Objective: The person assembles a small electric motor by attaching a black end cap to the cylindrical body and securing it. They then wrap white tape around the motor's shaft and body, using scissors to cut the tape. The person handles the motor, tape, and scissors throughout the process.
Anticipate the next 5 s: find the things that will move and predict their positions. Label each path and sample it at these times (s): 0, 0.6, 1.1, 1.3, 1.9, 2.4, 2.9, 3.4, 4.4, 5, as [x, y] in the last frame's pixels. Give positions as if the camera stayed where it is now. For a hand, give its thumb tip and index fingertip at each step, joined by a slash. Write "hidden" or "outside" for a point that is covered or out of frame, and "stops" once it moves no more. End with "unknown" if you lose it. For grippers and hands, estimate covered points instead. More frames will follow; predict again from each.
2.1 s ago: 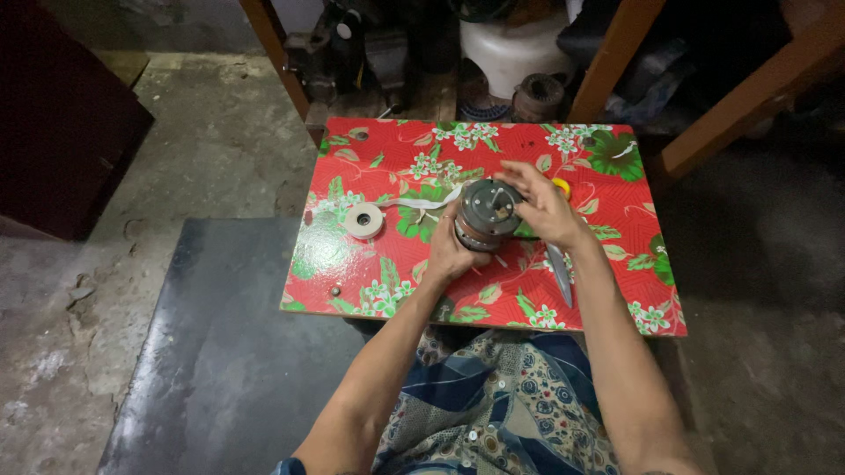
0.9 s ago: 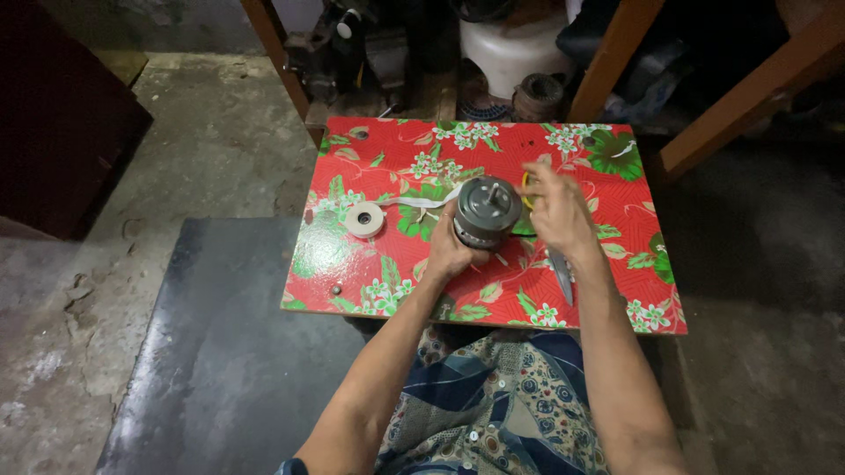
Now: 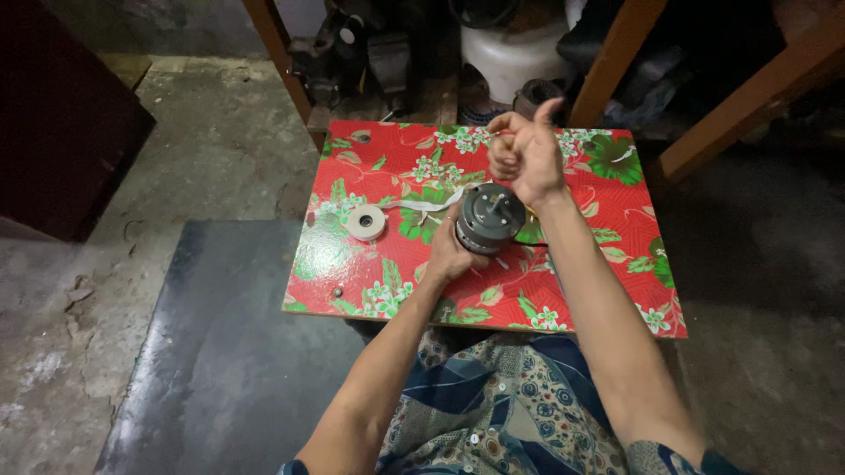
dark cylindrical electric motor: [488, 219] [491, 222] [489, 222] [490, 222] [486, 222] [480, 235] [482, 234] [486, 231] [490, 219] [490, 219]
right hand: [557, 102]/[492, 133] [522, 117]/[482, 153] [535, 116]/[483, 158] [541, 116]/[489, 156] [571, 151]/[501, 186] [511, 168]/[471, 210] [510, 162]/[464, 208] [482, 139]/[446, 182] [613, 118]/[551, 144] [571, 138]/[519, 165]

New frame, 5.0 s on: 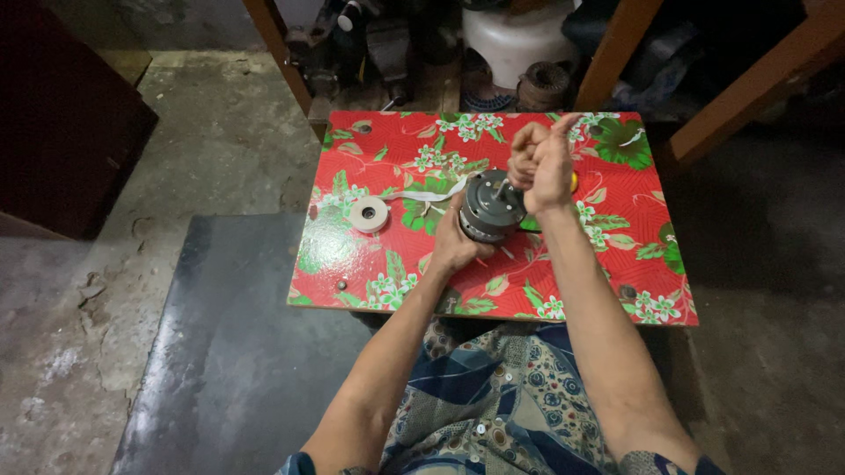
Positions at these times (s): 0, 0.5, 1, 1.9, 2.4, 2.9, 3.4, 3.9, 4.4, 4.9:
dark cylindrical electric motor: [491, 207] [490, 205] [490, 208] [497, 209] [488, 202] [493, 199] [493, 188] [476, 170] [472, 176] [480, 173]
roll of white tape: [368, 214] [368, 214] [368, 214] [368, 214] [368, 214] [368, 214] [384, 217] [399, 219] [471, 246] [480, 240]
left hand: [494, 248]/[476, 186] [494, 249]/[473, 191] [495, 251]/[473, 189] [498, 252]/[472, 192] [498, 244]/[466, 193] [481, 256]/[458, 201] [412, 220]/[386, 187] [421, 225]/[381, 193] [448, 227]/[466, 219] [466, 216]/[485, 228]
right hand: [573, 121]/[519, 151] [477, 225]/[496, 161] [484, 231]/[494, 161] [573, 222]/[557, 201] [541, 222]/[536, 209] [469, 238]/[522, 190] [466, 226]/[518, 188] [461, 211]/[490, 161] [485, 208]/[503, 166] [506, 259]/[490, 220]

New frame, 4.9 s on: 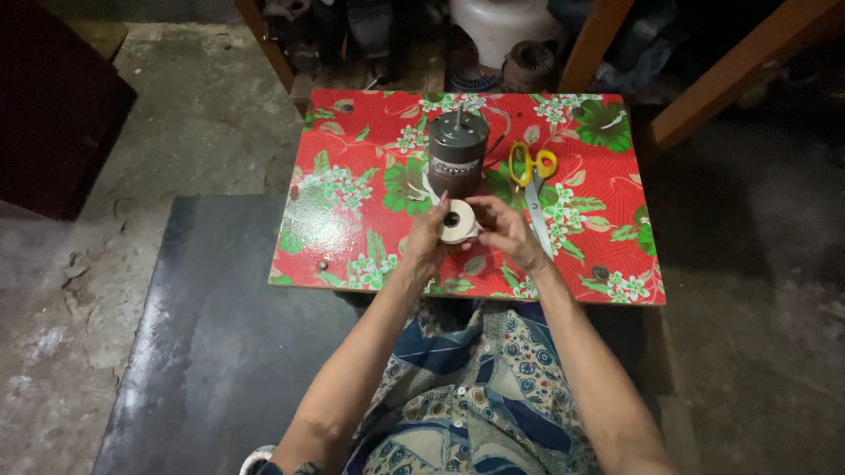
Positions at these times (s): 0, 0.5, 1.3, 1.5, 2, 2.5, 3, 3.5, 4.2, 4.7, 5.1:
roll of white tape: [456, 220] [456, 221] [453, 224] [452, 225] [451, 224] [449, 222] [449, 231] [451, 223] [442, 220] stops
left hand: [444, 198]/[463, 209] [453, 207]/[458, 203] [449, 208]/[457, 209] [448, 210]/[457, 209] [446, 208]/[455, 205] [447, 208]/[457, 203] [447, 215]/[455, 211] [454, 229]/[466, 220] [415, 198]/[456, 197] [414, 194]/[453, 189] [414, 194]/[448, 186]
right hand: [481, 239]/[466, 201] [473, 238]/[472, 211] [514, 187]/[518, 181] [521, 164]/[528, 159] [465, 245]/[470, 200] [471, 225]/[483, 228] [460, 215]/[467, 219] [461, 212]/[468, 218] [463, 210]/[462, 205] [471, 211]/[468, 206] [471, 220]/[471, 215]

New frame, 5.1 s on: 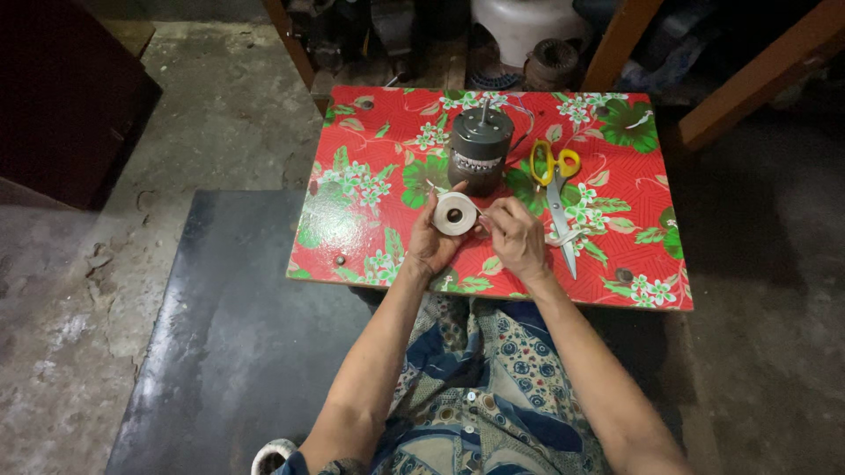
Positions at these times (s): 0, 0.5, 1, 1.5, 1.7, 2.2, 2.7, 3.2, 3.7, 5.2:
roll of white tape: [454, 214] [456, 217] [467, 216] [473, 224] [474, 223] [470, 225] [469, 224] [465, 219] [466, 207] [472, 220]
left hand: [429, 192]/[464, 184] [436, 197]/[466, 192] [444, 199]/[464, 200] [475, 223]/[476, 214] [474, 223]/[474, 213] [472, 224]/[472, 213] [468, 223]/[466, 210] [460, 215]/[461, 204] [454, 202]/[456, 199] [475, 216]/[474, 207]
right hand: [487, 219]/[487, 213] [484, 218]/[488, 206] [476, 215]/[483, 201] [486, 224]/[483, 207] [491, 226]/[489, 209] [507, 205]/[505, 201] [518, 206]/[512, 203] [500, 219]/[494, 216] [479, 219]/[488, 209] [490, 182]/[494, 180]

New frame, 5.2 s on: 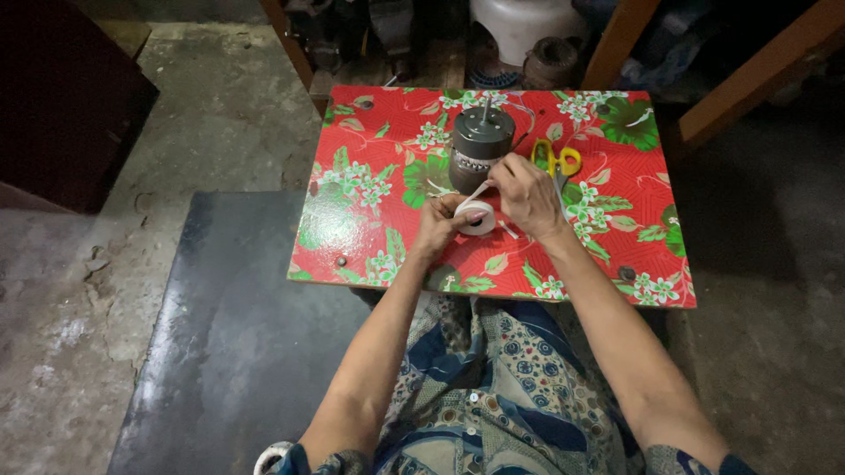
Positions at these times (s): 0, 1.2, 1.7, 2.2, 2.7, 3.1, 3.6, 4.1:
roll of white tape: [475, 218] [463, 205] [472, 198] [482, 224] [477, 220] [475, 219] [474, 216] [470, 211]
left hand: [479, 214]/[477, 205] [456, 193]/[459, 191] [463, 192]/[468, 199] [480, 215]/[482, 207] [478, 212]/[477, 208] [476, 211]/[476, 207] [473, 207]/[473, 203] [466, 202]/[466, 197]
right hand: [494, 179]/[498, 177] [493, 218]/[491, 215] [481, 207]/[490, 197] [494, 210]/[488, 200] [495, 219]/[493, 205] [511, 211]/[510, 203] [512, 213]/[513, 207] [494, 224]/[499, 219]

